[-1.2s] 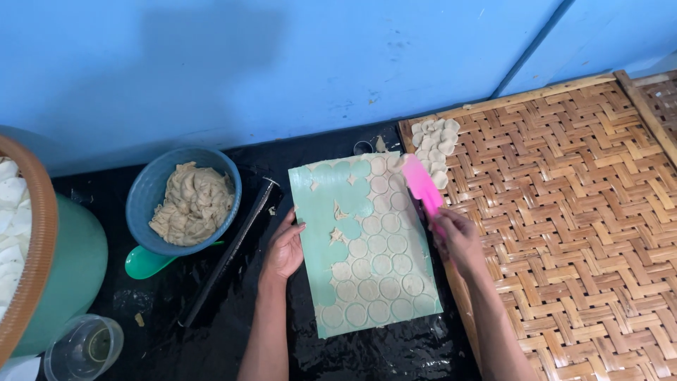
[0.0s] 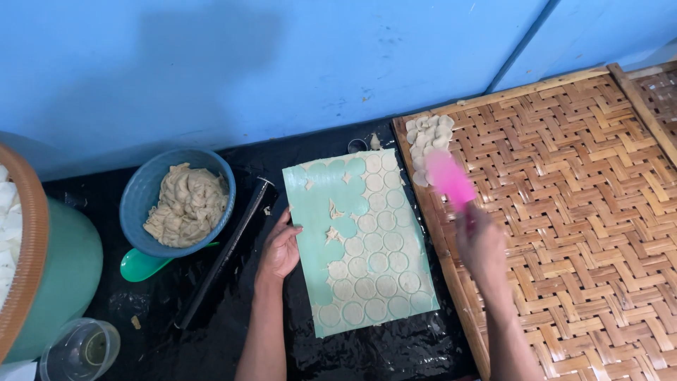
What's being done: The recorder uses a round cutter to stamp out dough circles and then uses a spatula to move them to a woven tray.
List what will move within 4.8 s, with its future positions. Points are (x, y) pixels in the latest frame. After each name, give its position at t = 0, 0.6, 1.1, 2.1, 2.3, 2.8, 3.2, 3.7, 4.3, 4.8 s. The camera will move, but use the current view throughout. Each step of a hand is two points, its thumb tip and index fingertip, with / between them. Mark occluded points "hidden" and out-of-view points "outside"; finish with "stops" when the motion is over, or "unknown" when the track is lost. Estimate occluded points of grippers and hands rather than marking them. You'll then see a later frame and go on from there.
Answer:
pink spatula: (452, 182) (408, 201) (405, 199) (396, 196) (393, 196) (437, 188) (466, 189) (456, 191) (410, 213) (405, 213)
dough circle: (374, 182) (374, 182) (374, 182) (372, 181) (369, 181) (414, 167) (444, 166) stops
right hand: (462, 215)/(466, 211) (419, 228)/(424, 229) (419, 225)/(423, 224) (410, 223)/(413, 217) (408, 225)/(413, 217) (443, 218)/(443, 214) (472, 213)/(479, 211) (465, 226)/(471, 217) (423, 240)/(426, 240) (422, 242)/(424, 230)

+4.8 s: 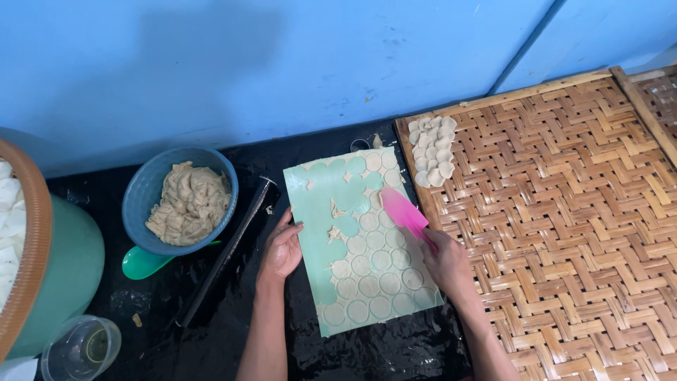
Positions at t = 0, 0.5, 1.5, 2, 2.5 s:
pink spatula: (405, 214) (405, 213) (362, 233) (361, 240) (360, 242)
dough circle: (378, 199) (375, 200) (326, 225) (328, 229) (331, 230)
left hand: (300, 225)/(304, 200) (300, 225)/(304, 199) (301, 224)/(307, 201) (314, 228)/(306, 201) (311, 227)/(305, 201)
right hand: (422, 242)/(424, 231) (422, 243)/(423, 235) (387, 254)/(382, 251) (386, 262)/(383, 258) (388, 264)/(383, 270)

